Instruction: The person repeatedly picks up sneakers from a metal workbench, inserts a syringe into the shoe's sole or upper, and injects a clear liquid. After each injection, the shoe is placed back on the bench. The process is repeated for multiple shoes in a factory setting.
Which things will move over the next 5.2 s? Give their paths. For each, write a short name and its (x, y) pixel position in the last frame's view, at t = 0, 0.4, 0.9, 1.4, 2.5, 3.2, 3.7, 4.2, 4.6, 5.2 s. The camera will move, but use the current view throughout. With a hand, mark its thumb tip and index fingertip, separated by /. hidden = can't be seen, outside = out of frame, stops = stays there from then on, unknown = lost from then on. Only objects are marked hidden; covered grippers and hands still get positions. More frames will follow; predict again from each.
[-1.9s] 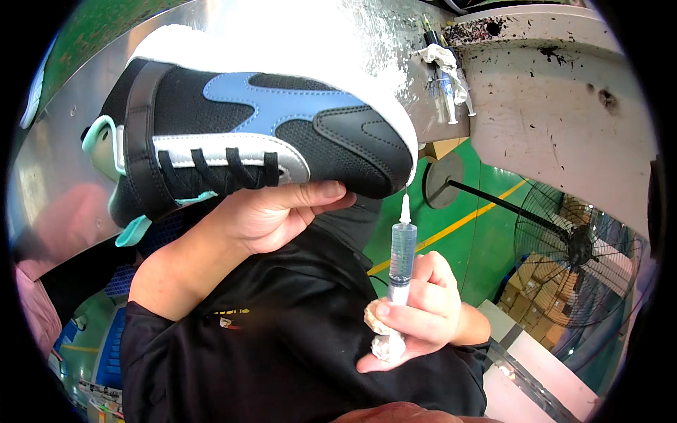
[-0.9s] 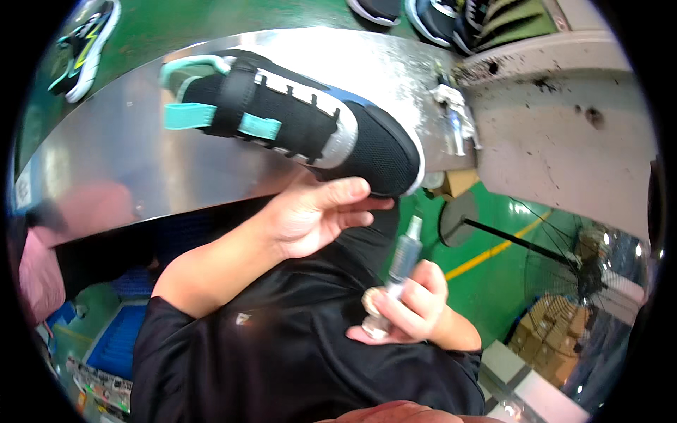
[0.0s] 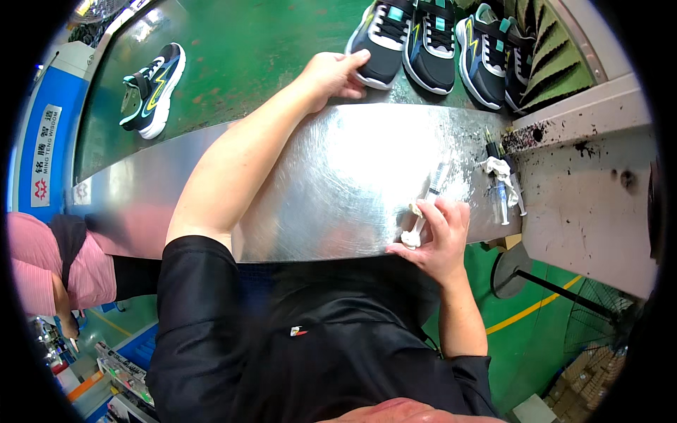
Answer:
black sneaker with blue panels and white sole: (154, 91) (154, 91) (163, 86) (244, 162) (272, 199) (242, 220) (249, 216) (264, 202) (259, 196) (271, 199)
clear syringe with tape-padded plunger: (428, 203) (431, 200) (430, 196) (439, 216) (441, 259) (334, 244) (353, 253) (395, 243) (387, 240) (395, 243)
left hand: (366, 54)/(365, 69) (169, 118)/(159, 122) (166, 91)/(145, 77) (234, 245)/(193, 183) (227, 159)/(240, 108) (234, 240)/(244, 145) (232, 228)/(248, 133) (214, 178)/(239, 113) (202, 164)/(240, 114) (217, 160)/(246, 122)
right hand: (393, 246)/(421, 205) (388, 247)/(425, 203) (387, 242)/(424, 201) (400, 274)/(435, 221) (513, 376)/(458, 274) outside/(337, 278) outside/(371, 284) (504, 352)/(410, 268) (495, 326)/(405, 258) (500, 325)/(414, 257)

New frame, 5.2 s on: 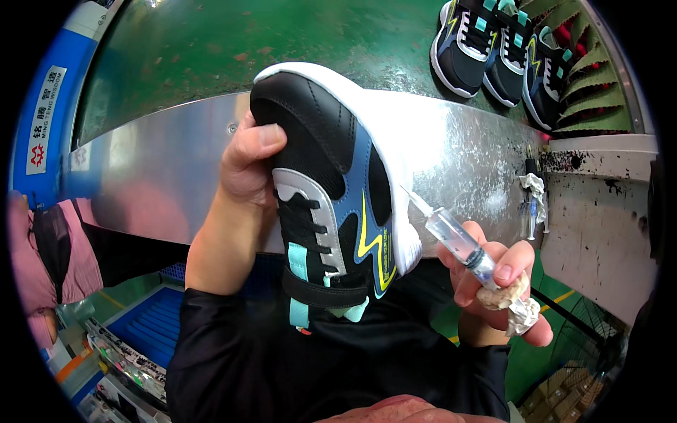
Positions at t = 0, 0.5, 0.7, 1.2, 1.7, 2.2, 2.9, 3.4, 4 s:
black sneaker with blue panels and white sole: (334, 192) (329, 195) (330, 194) (329, 192) (332, 189) (333, 193) (313, 186) (290, 200) (285, 218)
clear syringe with tape-padded plunger: (473, 259) (468, 242) (467, 242) (459, 253) (448, 268) (438, 306) (431, 304) (420, 292) (403, 278)
left hand: (268, 136)/(310, 93) (269, 162)/(311, 81) (270, 157)/(313, 80) (260, 140)/(310, 85) (254, 121)/(300, 84) (254, 83)/(281, 75) (250, 70)/(258, 79) (204, 139)/(232, 132) (234, 275)/(241, 235)
right hand: (550, 341)/(499, 279) (557, 323)/(508, 260) (554, 328)/(506, 261) (540, 339)/(489, 277) (513, 359)/(464, 292) (491, 374)/(447, 323) (468, 373)/(441, 321) (440, 368)/(426, 311) (407, 354)/(405, 295)

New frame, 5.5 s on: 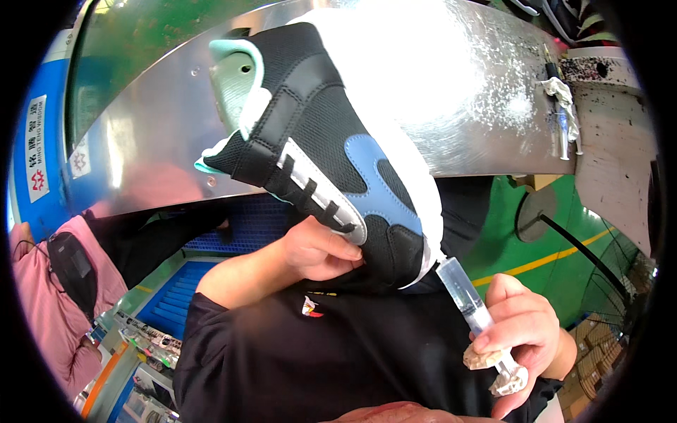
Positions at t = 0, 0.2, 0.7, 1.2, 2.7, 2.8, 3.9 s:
black sneaker with blue panels and white sole: (333, 153) (355, 145) (390, 133) (394, 110) outside stops
clear syringe with tape-padded plunger: (476, 315) (498, 327) (516, 315) (498, 292) (509, 121) (507, 121) (499, 130)
left hand: (349, 253)/(382, 216) (385, 240)/(418, 226) (434, 208)/(467, 183) (459, 190)/(480, 166) outside (339, 16)/outside (281, 145)/(251, 99)
right hand: (493, 410)/(473, 346) outside/(497, 365) (473, 414)/(500, 347) (440, 343)/(471, 311) (457, 161)/(496, 108) (457, 162)/(495, 109) (460, 170)/(493, 115)

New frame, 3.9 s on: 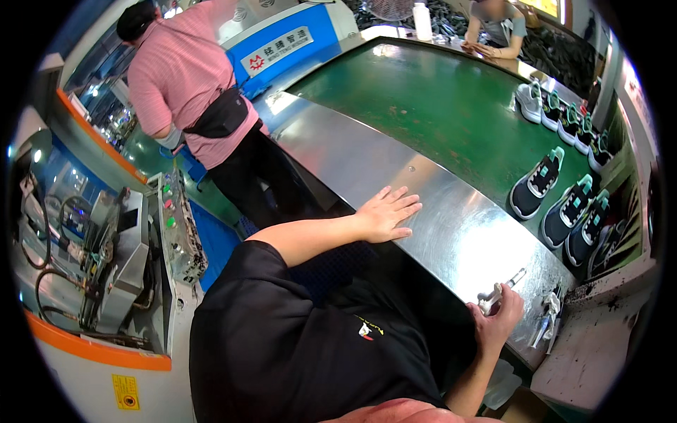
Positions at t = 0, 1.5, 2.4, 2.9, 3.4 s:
clear syringe with tape-padded plunger: (501, 291) (508, 305) stops
left hand: (408, 232)/(418, 203) (352, 276)/(359, 272) (349, 276)/(351, 278) (365, 282)/(368, 284) (363, 279)/(368, 285)
right hand: (470, 306)/(503, 288) (480, 315)/(508, 300) (394, 276)/(394, 266) (431, 279)/(425, 267) (418, 283)/(414, 263)

